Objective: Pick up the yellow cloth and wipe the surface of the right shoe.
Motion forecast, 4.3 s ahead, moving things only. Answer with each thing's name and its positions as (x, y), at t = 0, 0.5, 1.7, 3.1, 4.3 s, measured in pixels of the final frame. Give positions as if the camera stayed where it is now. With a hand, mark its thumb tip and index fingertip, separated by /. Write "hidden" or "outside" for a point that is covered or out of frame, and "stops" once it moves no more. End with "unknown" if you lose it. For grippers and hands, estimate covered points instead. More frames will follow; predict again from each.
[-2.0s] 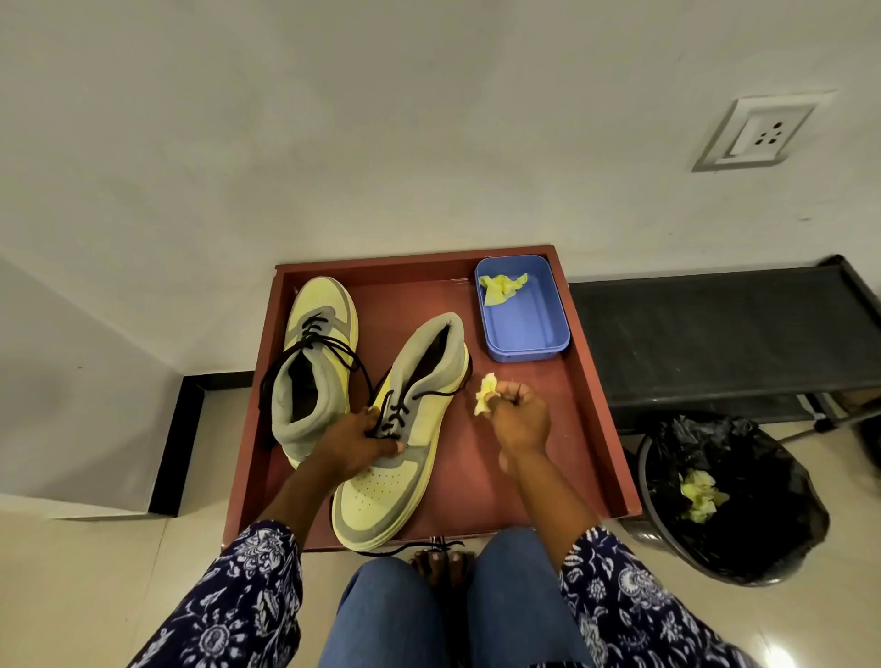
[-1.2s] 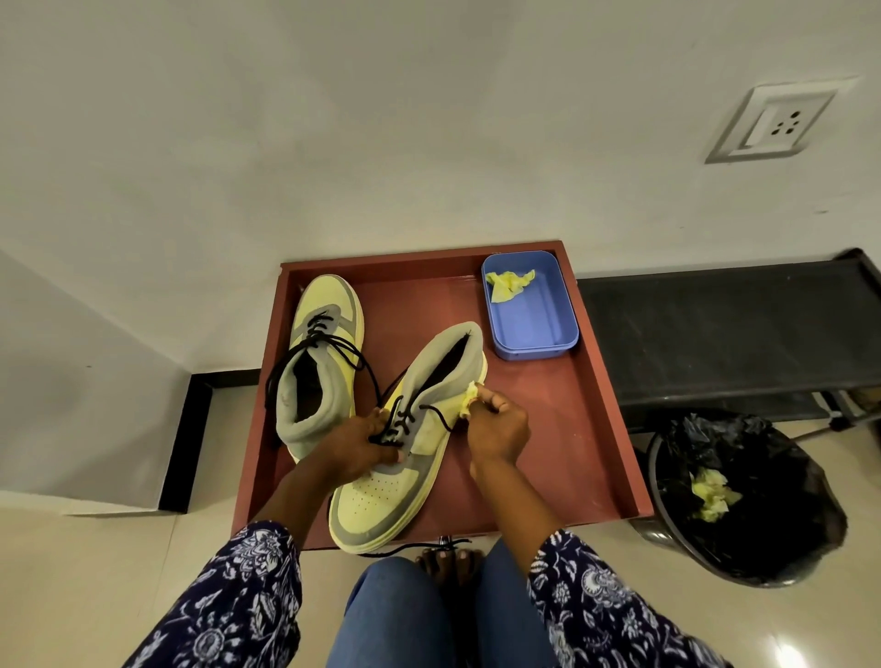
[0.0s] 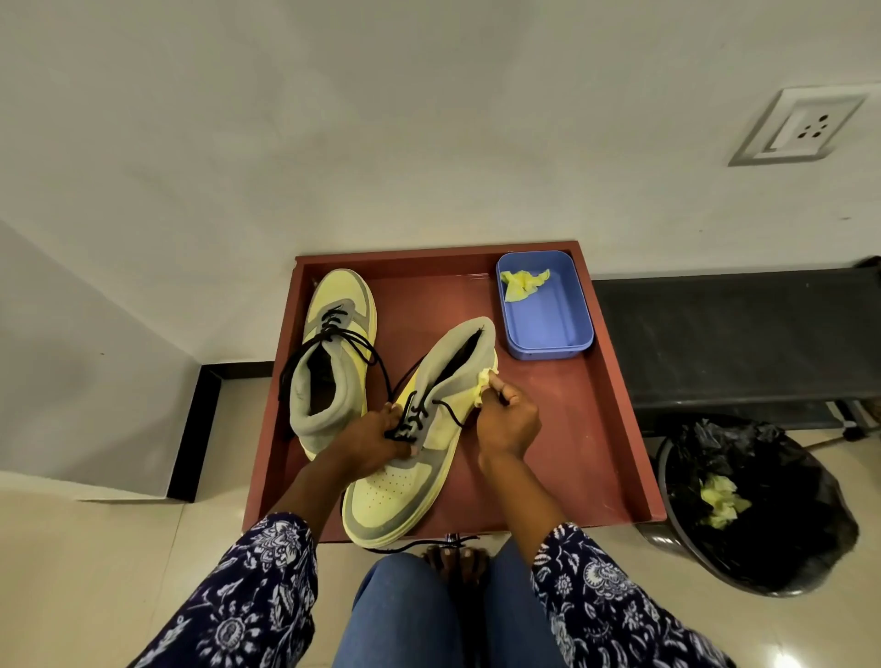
yellow and grey sneaker with black laces: (423, 431) (422, 430) (422, 429) (426, 463) (426, 466)
crumpled yellow cloth: (483, 384) (497, 360) (492, 379) (562, 423) (540, 414)
left hand: (418, 447)/(409, 414) (419, 448)/(410, 421) (416, 447)/(404, 417) (498, 411)/(490, 392) (534, 404)/(519, 428)
right hand: (484, 388)/(488, 374) (495, 364)/(496, 352) (486, 384)/(487, 369) (564, 422)/(561, 405) (537, 420)/(536, 405)

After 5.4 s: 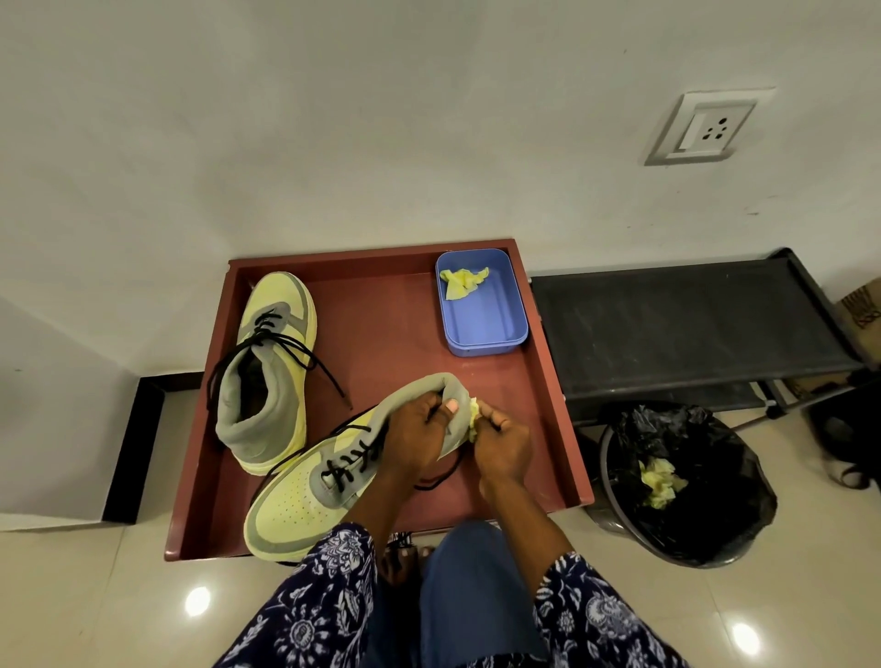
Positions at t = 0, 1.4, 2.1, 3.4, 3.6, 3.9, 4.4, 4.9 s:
yellow and grey sneaker with black laces: (357, 466) (355, 466) (355, 466) (356, 467) (355, 469) (354, 470) (355, 478) (362, 484)
crumpled yellow cloth: (474, 415) (468, 390) (473, 406) (464, 384) (469, 390) (476, 405) (473, 423) (511, 424)
left hand: (451, 399)/(453, 418) (449, 401)/(448, 423) (448, 401)/(451, 419) (450, 401)/(453, 418) (451, 404)/(453, 420) (451, 402)/(448, 415) (457, 412)/(444, 416) (473, 421)/(452, 410)
right hand: (475, 416)/(472, 399) (466, 391)/(461, 382) (475, 416)/(466, 399) (465, 395)/(455, 381) (466, 403)/(458, 385) (469, 414)/(467, 393) (468, 432)/(464, 414) (512, 422)/(510, 411)

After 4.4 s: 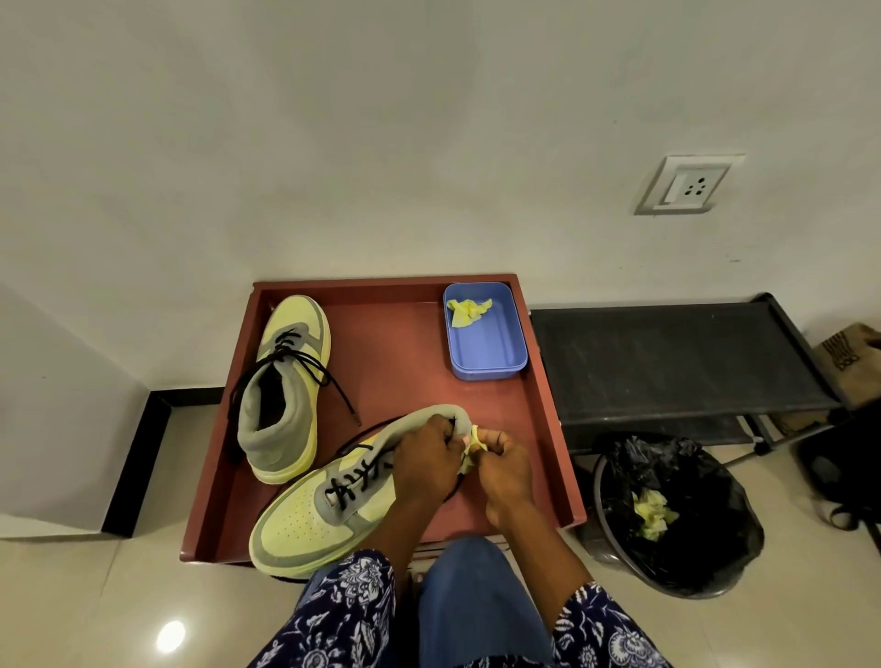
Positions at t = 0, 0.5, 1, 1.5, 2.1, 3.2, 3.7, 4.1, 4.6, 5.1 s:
yellow and grey sneaker with black laces: (363, 489) (372, 492) (412, 440) (396, 400) (373, 399) stops
crumpled yellow cloth: (475, 442) (511, 443) (546, 427) (450, 459) (432, 480) (399, 473) (400, 485) (414, 448) (392, 468) (399, 472)
left hand: (460, 431)/(448, 434) (477, 437)/(457, 427) (494, 405)/(481, 379) (409, 418)/(409, 411) (389, 450)/(395, 433) (391, 441)/(393, 432) (392, 441)/(394, 434) (390, 445)/(395, 443) (388, 443)/(394, 437) (385, 444)/(393, 433)
right hand: (470, 450)/(466, 433) (511, 441)/(510, 430) (550, 425)/(551, 408) (447, 461)/(446, 443) (430, 487)/(428, 466) (393, 469)/(401, 466) (404, 482)/(404, 471) (422, 442)/(422, 429) (398, 468)/(399, 456) (409, 468)/(411, 459)

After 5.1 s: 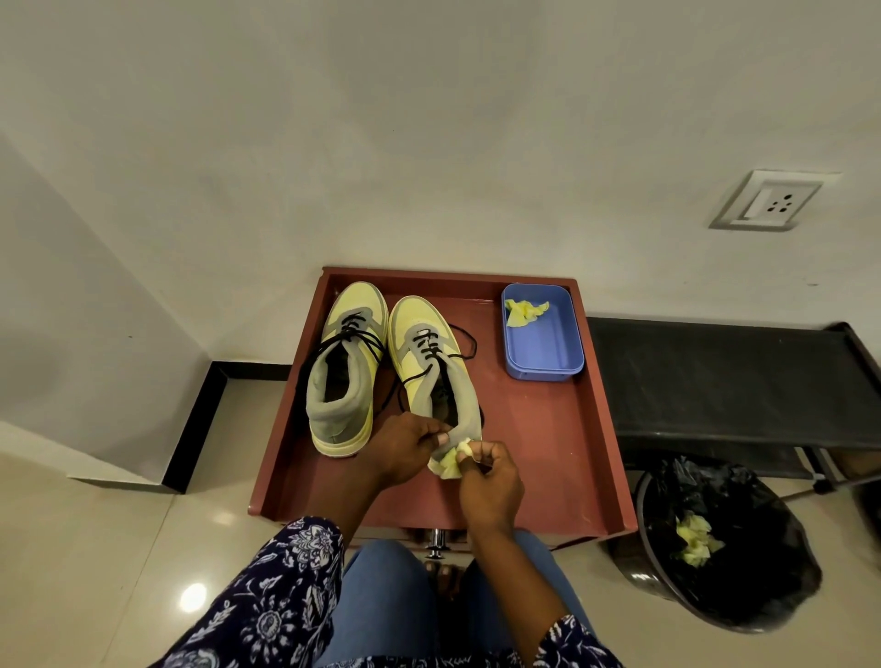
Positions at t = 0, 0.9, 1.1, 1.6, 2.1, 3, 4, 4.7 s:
yellow and grey sneaker with black laces: (434, 381) (435, 382) (434, 382) (430, 387) (435, 392) (435, 393) (440, 397) (440, 404)
crumpled yellow cloth: (453, 459) (473, 465) (473, 463) (469, 409) (468, 450) (469, 412) (471, 439) (475, 415)
left hand: (443, 430)/(448, 421) (445, 431)/(451, 423) (445, 433)/(451, 425) (454, 449)/(425, 462) (451, 456)/(433, 457) (444, 447)/(445, 433) (428, 463)/(435, 452) (422, 470)/(431, 456)
right hand: (462, 456)/(465, 447) (478, 469)/(468, 452) (478, 464)/(471, 449) (473, 413)/(460, 396) (470, 459)/(457, 441) (472, 422)/(465, 399) (462, 449)/(457, 433) (472, 424)/(464, 410)

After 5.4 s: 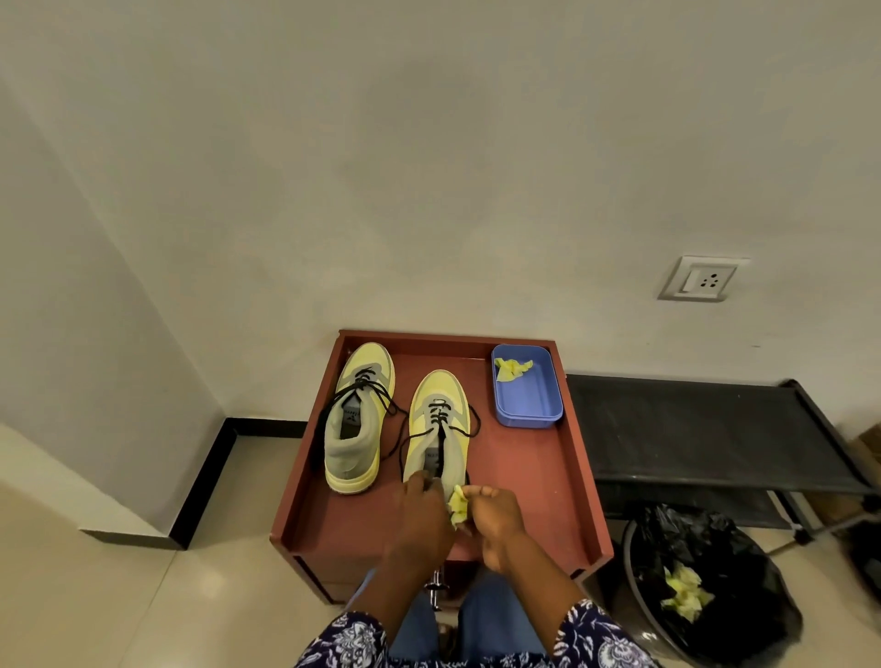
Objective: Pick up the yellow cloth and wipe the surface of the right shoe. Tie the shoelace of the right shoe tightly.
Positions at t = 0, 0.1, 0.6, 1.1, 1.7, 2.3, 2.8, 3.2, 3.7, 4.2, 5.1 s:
yellow and grey sneaker with black laces: (439, 445) (437, 445) (438, 452) (438, 452) (438, 452) (438, 452) (438, 452) (438, 452) (436, 450) (439, 453) (438, 464)
crumpled yellow cloth: (458, 504) (459, 497) (489, 501) (579, 519) (729, 539) (651, 567) stops
left hand: (448, 496)/(440, 470) (454, 495)/(448, 472) (490, 516)/(496, 504) (577, 534)/(595, 520) (732, 581)/(745, 541) (634, 534)/(640, 514) (502, 487)/(506, 466) (441, 455)/(444, 438) (434, 452)/(426, 426) (424, 446)/(419, 442) (418, 431)/(413, 433)
right hand: (468, 506)/(450, 497) (466, 507)/(449, 498) (508, 516)/(495, 505) (598, 531)/(590, 520) (761, 565)/(759, 542) (700, 543)/(694, 528) (532, 488)/(527, 478) (464, 463)/(456, 457) (446, 440)/(456, 414) (452, 447)/(460, 441) (465, 440)/(466, 440)

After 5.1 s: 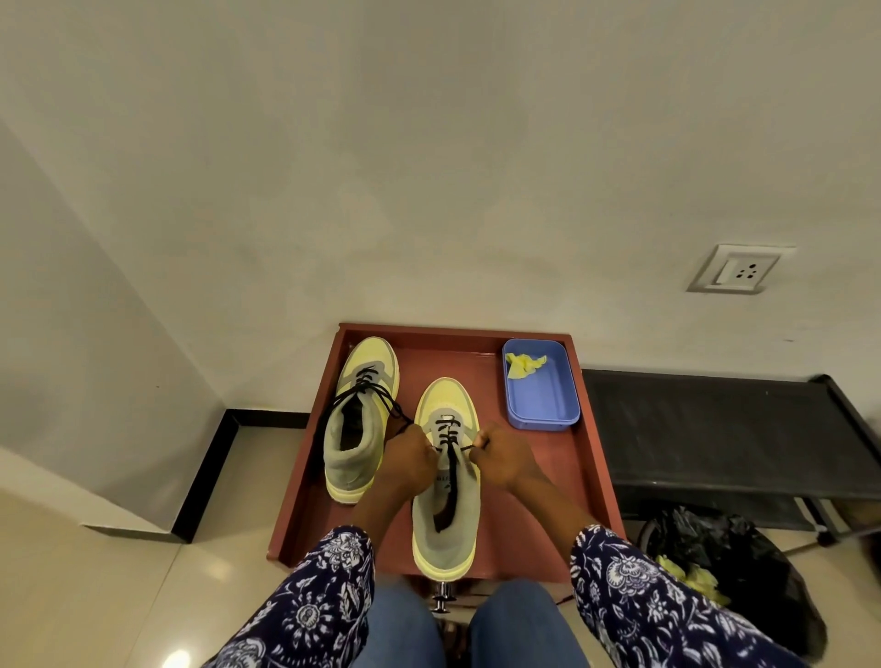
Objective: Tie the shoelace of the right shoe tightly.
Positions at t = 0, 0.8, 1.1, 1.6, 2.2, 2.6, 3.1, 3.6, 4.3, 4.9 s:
yellow and grey sneaker with black laces: (446, 475) (454, 478) (455, 481) (452, 489) (452, 499) (443, 513) (443, 499) (444, 503) (444, 526) (446, 555)
left hand: (425, 441)/(418, 442) (426, 441)/(416, 446) (429, 436)/(417, 444) (436, 432)/(425, 443) (430, 414)/(418, 425) (440, 389)/(428, 407) (440, 374)/(446, 384) (451, 342)/(454, 372) (471, 236)/(445, 267) (457, 136)/(452, 116)
right hand: (475, 451)/(476, 450) (480, 426)/(494, 409) (487, 414)/(492, 409) (489, 407)/(505, 417) (486, 396)/(498, 403) (463, 387)/(479, 392) (483, 368)/(493, 375) (493, 363)/(502, 376) (491, 262)/(488, 265) (511, 131)/(505, 120)

